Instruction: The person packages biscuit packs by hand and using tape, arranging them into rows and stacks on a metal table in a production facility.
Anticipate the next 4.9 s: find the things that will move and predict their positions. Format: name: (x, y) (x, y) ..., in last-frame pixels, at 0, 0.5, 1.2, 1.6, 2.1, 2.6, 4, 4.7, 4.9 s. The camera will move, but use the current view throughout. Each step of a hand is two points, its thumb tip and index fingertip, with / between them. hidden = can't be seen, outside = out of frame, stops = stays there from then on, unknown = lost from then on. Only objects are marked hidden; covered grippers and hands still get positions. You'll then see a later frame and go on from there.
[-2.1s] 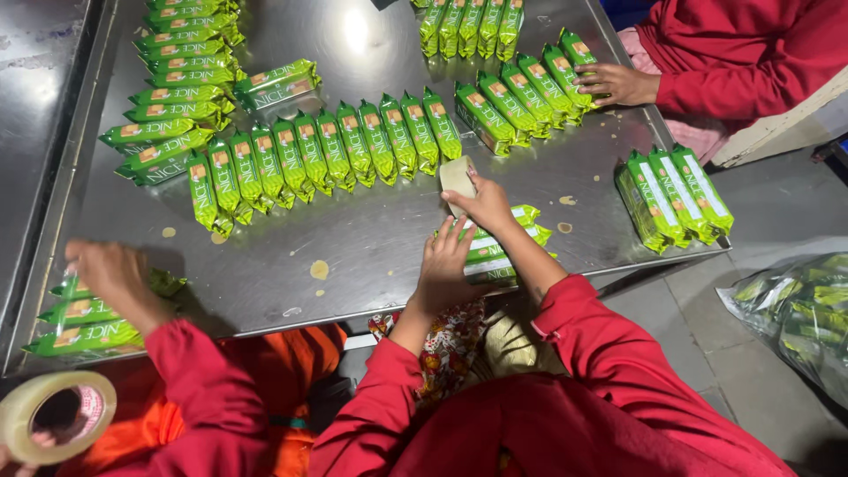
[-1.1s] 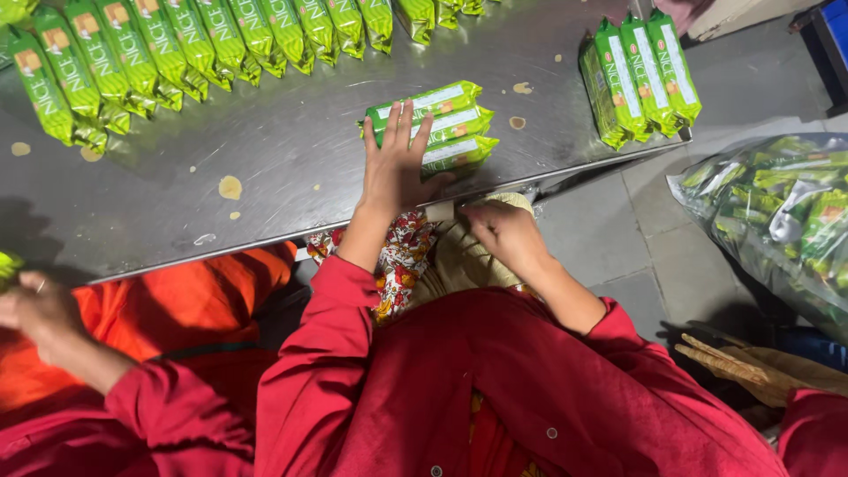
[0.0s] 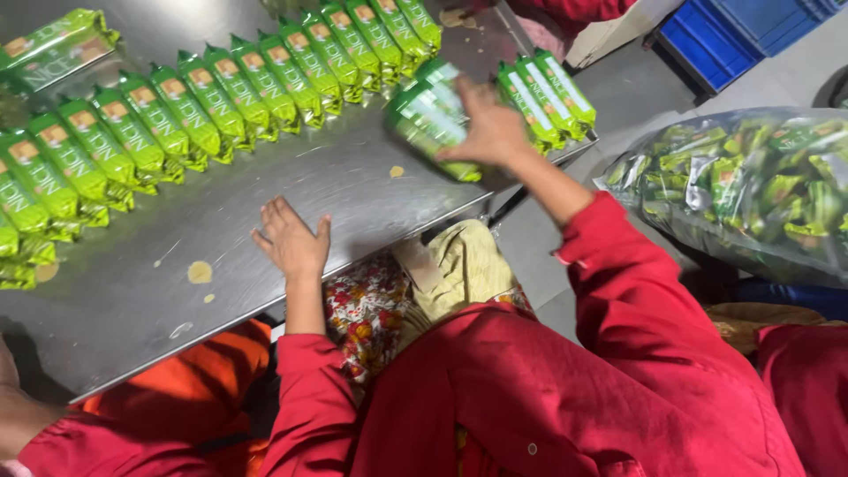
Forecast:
roll of clear tape: (417, 262) (417, 262) (417, 262) (417, 262) (417, 262) (417, 262) (422, 263) (411, 283) (416, 212)
bundle of green biscuit packs: (437, 119) (563, 90) stops
bundle of green biscuit packs: (350, 50) (350, 50) (281, 144) (369, 190) (388, 204) (380, 200) (379, 198) (382, 215) (357, 218)
left hand: (327, 218)/(276, 199) (331, 222)/(289, 203) (337, 230)/(299, 202) (411, 229)/(405, 213) (381, 261)/(309, 190) (375, 260)/(312, 215) (428, 294)/(417, 271) (350, 181)/(352, 184) (279, 208)/(335, 203)
right hand: (443, 160)/(458, 77) (475, 73)/(479, 56) (344, 150)/(324, 128) (368, 143)/(364, 133) (421, 153)/(408, 140) (446, 170)/(436, 160) (345, 157)/(355, 155) (414, 291)/(417, 279) (444, 206)/(402, 186)

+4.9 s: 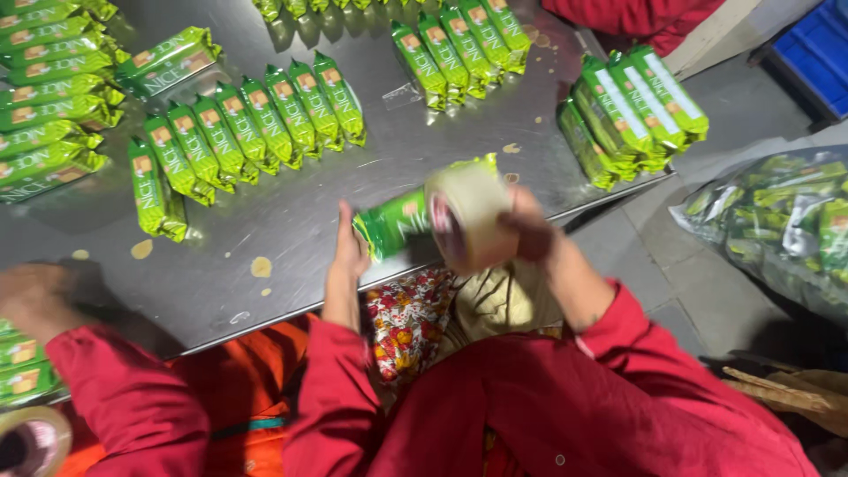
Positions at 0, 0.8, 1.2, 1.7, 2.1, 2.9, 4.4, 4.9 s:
roll of clear tape: (470, 219) (421, 188) (455, 277) stops
bundle of green biscuit packs: (413, 219) (419, 205) (425, 194) (417, 193) (418, 177) (743, 36) (632, 108) (632, 108)
bundle of green biscuit packs: (441, 57) (441, 57) (441, 57) (441, 57) (441, 57) (441, 57) (426, 196) (428, 203)
left hand: (342, 204)/(394, 203) (432, 253)/(395, 189) (420, 240)/(387, 178) (438, 235)/(408, 177) (412, 218)/(344, 191) (644, 122)/(604, 81) (423, 255)/(366, 181) (426, 255)/(368, 194)
right hand: (498, 215)/(458, 192) (437, 201)/(427, 195) (459, 279)/(464, 265) (447, 255)/(444, 251) (450, 165)/(441, 148) (736, 84)/(727, 75) (448, 193)/(451, 141) (462, 181)/(467, 153)

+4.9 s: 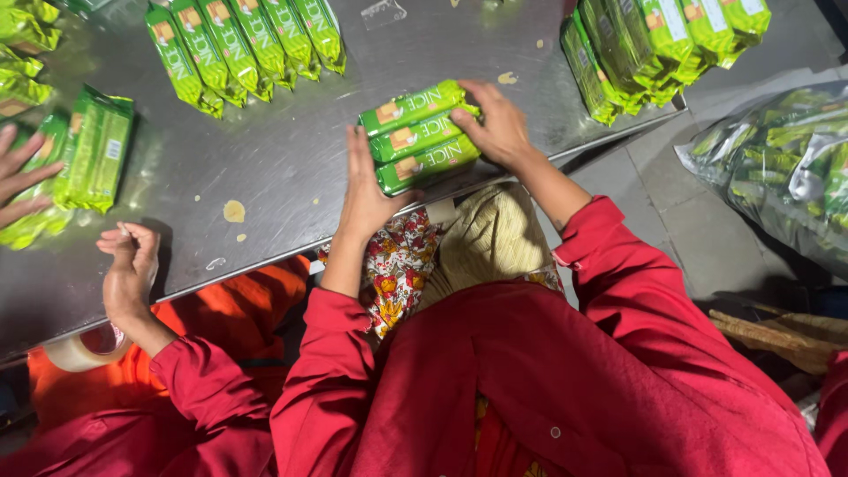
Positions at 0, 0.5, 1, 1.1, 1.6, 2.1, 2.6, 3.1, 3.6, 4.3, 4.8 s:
roll of clear tape: (440, 211) (435, 199) (447, 247) (447, 237) (442, 209) (442, 226) (443, 71) (381, 72) (438, 189) (440, 213) (440, 213)
bundle of green biscuit packs: (420, 136) (404, 131) (404, 131) (404, 131) (404, 131) (419, 154) (410, 145) (422, 161) (396, 124) (385, 128) (378, 130)
left hand: (417, 194)/(355, 126) (433, 201)/(417, 187) (444, 237)/(453, 227) (449, 234)/(439, 208) (430, 230)/(414, 200) (424, 144)/(397, 131) (337, 154)/(394, 154) (426, 197)/(391, 131) (402, 168)/(367, 111) (424, 161)/(390, 105) (382, 179)/(371, 126)
right hand: (458, 113)/(465, 81) (439, 215)/(443, 206) (456, 245)/(464, 222) (442, 209)/(444, 200) (394, 92)/(401, 96) (446, 194)/(461, 191) (455, 76)/(438, 59) (372, 97)/(386, 78) (437, 193)/(437, 189) (422, 188)/(422, 184) (398, 170)/(380, 115)

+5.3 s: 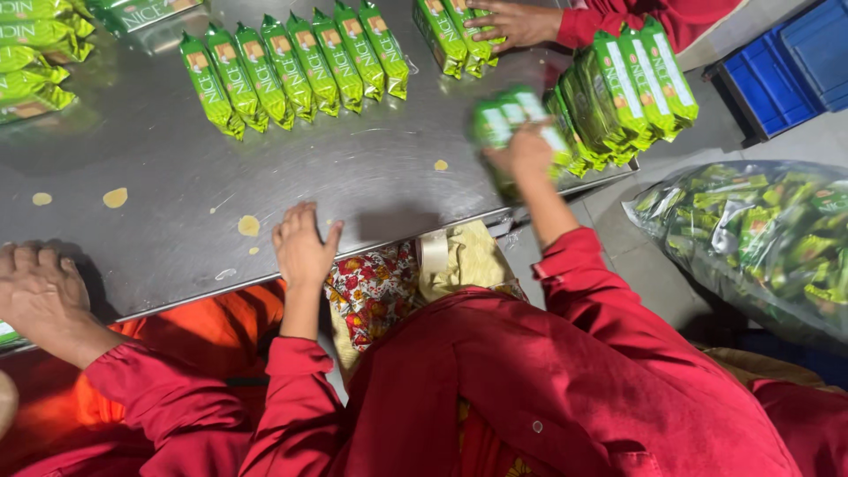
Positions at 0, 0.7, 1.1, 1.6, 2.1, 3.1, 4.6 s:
roll of clear tape: (433, 250) (433, 250) (433, 250) (433, 250) (433, 250) (411, 264) (433, 262)
bundle of green biscuit packs: (458, 34) (408, 2) (330, 46) (341, 124) (410, 193) (393, 193) (404, 183)
left hand: (340, 226)/(311, 204) (331, 217)/(312, 209) (337, 225)/(317, 213) (344, 243)/(303, 213) (405, 238)/(367, 170) (417, 270)/(398, 259) (415, 233)/(406, 213)
right hand: (479, 155)/(530, 117) (394, 24)/outside (311, 69)/(356, 19) (343, 157)/(352, 93) (431, 176)/(430, 148) (426, 268)/(435, 250) (376, 159)/(383, 153)

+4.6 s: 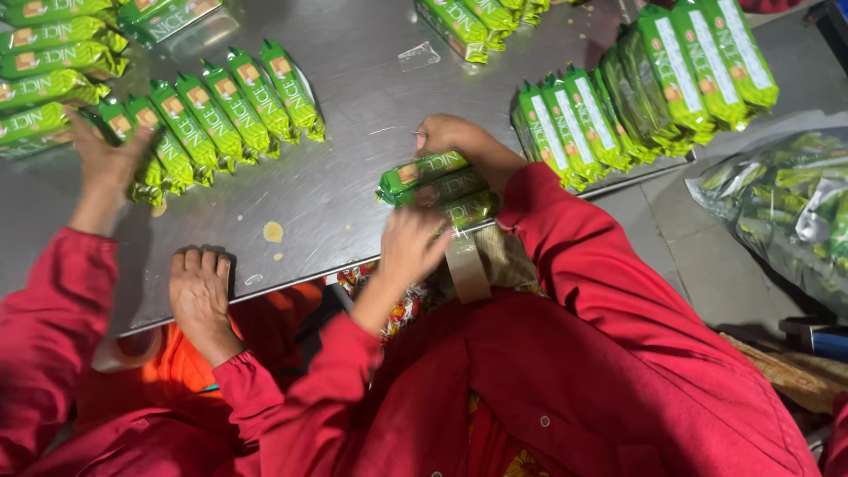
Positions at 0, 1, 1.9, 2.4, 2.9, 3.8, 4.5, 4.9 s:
roll of clear tape: (466, 269) (400, 94) (460, 277) (448, 249) stops
bundle of green biscuit packs: (437, 189) (426, 191) (420, 173) (409, 184) (409, 206) (610, 112) (587, 108) (587, 108)
bundle of green biscuit packs: (472, 24) (472, 24) (472, 24) (472, 24) (472, 24) (472, 24) (339, 53) (341, 49)
left hand: (450, 238)/(440, 218) (394, 254)/(454, 241) (421, 216)/(385, 153) (439, 212)/(401, 154) (405, 247)/(397, 178) (570, 168)/(557, 136) (346, 225)/(324, 214) (342, 219)/(323, 209)
right hand: (417, 155)/(425, 147) (406, 97)/(406, 83) (460, 272)/(465, 269) (464, 259)/(458, 251) (452, 201)/(451, 196) (637, 154)/(634, 139) (359, 88)/(379, 68) (316, 74)/(355, 19)

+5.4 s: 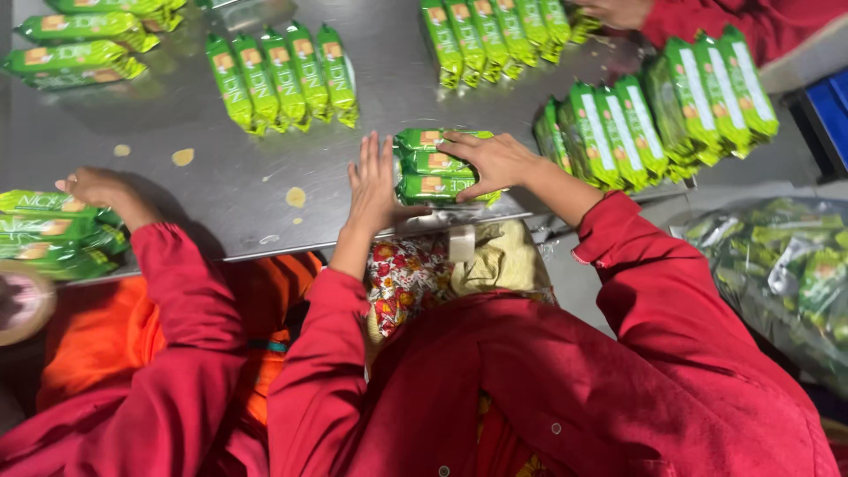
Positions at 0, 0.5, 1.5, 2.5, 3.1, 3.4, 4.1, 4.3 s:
roll of clear tape: (461, 244) (461, 244) (466, 265) (486, 241) (485, 247) (485, 226) (445, 109) (456, 102)
bundle of green biscuit packs: (444, 168) (469, 163) (456, 159) (456, 159) (475, 171) (458, 181) (455, 170) (461, 169)
left hand: (424, 213)/(384, 140) (471, 208)/(430, 143) (465, 240)/(459, 231) (488, 262)/(469, 228) (489, 163)/(460, 145) (417, 142)/(433, 156) (473, 228)/(459, 164) (467, 217)/(445, 145)
right hand: (463, 195)/(448, 143) (497, 136)/(503, 125) (468, 263)/(474, 263) (450, 118)/(455, 121) (498, 237)/(506, 234) (496, 216)/(486, 210) (433, 127)/(448, 122) (446, 114)/(449, 112)

